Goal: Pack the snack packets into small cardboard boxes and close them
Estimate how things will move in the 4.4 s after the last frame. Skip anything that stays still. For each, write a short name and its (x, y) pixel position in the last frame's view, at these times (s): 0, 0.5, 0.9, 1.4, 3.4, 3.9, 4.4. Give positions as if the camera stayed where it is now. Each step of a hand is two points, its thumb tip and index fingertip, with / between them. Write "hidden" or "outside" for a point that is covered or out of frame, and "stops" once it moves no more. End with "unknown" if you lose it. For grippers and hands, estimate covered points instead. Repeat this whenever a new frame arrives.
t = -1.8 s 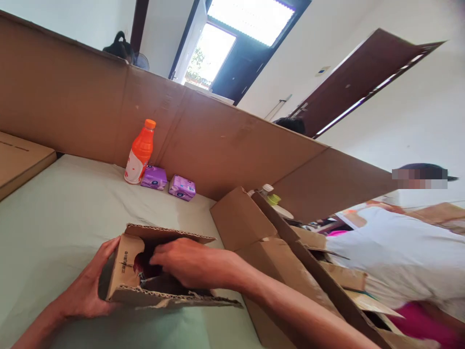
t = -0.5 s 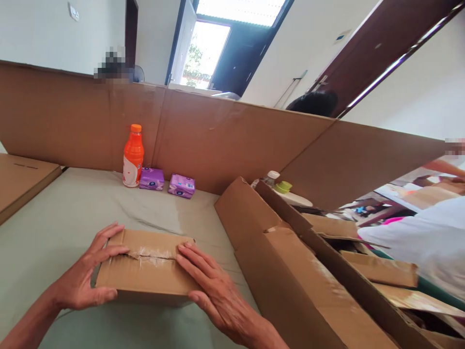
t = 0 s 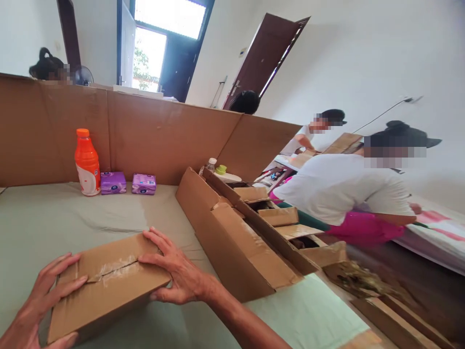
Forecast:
small taped cardboard box: (109, 286) (119, 283) (124, 270) (121, 267) (174, 215) (174, 200) hidden
right hand: (149, 306)/(138, 263) (158, 299)/(146, 261) (156, 295)/(152, 258) (155, 291)/(164, 251) (169, 213)/(170, 209) (186, 190)/(185, 193) (190, 182)/(185, 186)

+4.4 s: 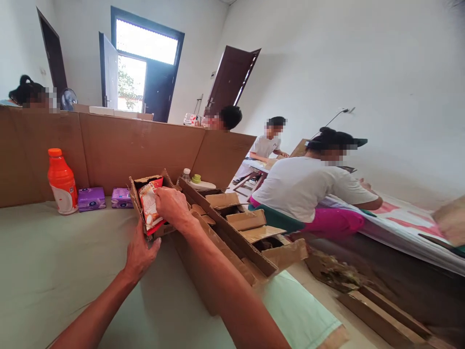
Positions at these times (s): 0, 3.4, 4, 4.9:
small cardboard box with notched flaps: (211, 267) (211, 267) (211, 267) (216, 251)
red and white snack packet: (150, 206) (83, 219) stops
red-edged nut snack packet: hidden (185, 183) (127, 167) (122, 206)
right hand: (159, 197)/(157, 200) (183, 190)/(187, 186) (140, 162)/(138, 164) (223, 258)/(218, 256)

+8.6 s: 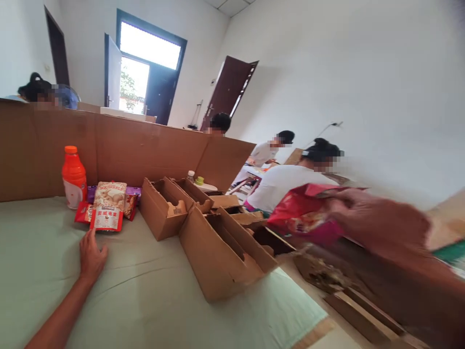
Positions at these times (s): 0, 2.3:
left hand: (103, 239)/(96, 227) (98, 239)/(100, 236)

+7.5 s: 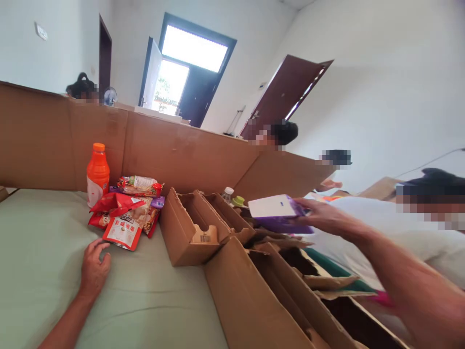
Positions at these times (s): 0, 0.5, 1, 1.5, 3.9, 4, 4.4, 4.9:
small cardboard box with notched flaps: (258, 301) (258, 301) (258, 301) (258, 301) (102, 323) (104, 326) (101, 320) (102, 314)
purple and white pack: (278, 213) (124, 169) (114, 179) (114, 193) (114, 193) (114, 193) (122, 194) (118, 229)
left hand: (108, 248)/(108, 245) (112, 250)/(110, 247) (106, 252)/(109, 245) (106, 246)/(106, 235) outside/(23, 289) outside/(24, 290) outside/(25, 284) outside/(26, 284)
right hand: (288, 208)/(283, 202) (143, 180)/(131, 165) (129, 206)/(120, 197) (135, 342)/(131, 321) (145, 225)/(129, 202) (135, 208)/(110, 192) (139, 200)/(130, 183) (137, 233)/(121, 209)

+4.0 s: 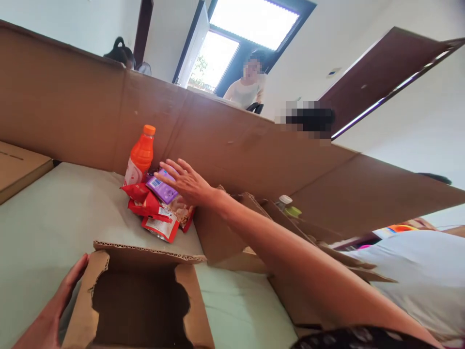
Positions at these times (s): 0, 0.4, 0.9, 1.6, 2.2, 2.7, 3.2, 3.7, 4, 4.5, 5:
small cardboard box with notched flaps: (138, 301) (136, 294) (138, 289) (143, 284) (145, 275) (143, 276) (139, 276) (136, 280) (127, 280) (134, 290) outside
purple and white pack: (163, 186) (178, 180) (166, 216) (161, 300) (118, 295) (130, 303) (135, 309) (150, 292) hidden hidden hidden
left hand: (93, 328)/(79, 258) (92, 333)/(81, 254) (87, 337)/(83, 254) (95, 344)/(86, 255) (94, 338)/(86, 256) (94, 342)/(89, 257) (84, 343)/(73, 274) (101, 312)/(96, 267) (93, 309)/(107, 278) outside/(100, 340) outside
right hand: (177, 196)/(154, 175) (186, 188)/(178, 168) (179, 222)/(163, 194) (168, 328)/(179, 279) (136, 317)/(139, 282) (135, 327)/(138, 291) (151, 315)/(141, 277) (204, 302)/(208, 250) outside/(166, 291) outside/(161, 294) (100, 295)/(93, 284)

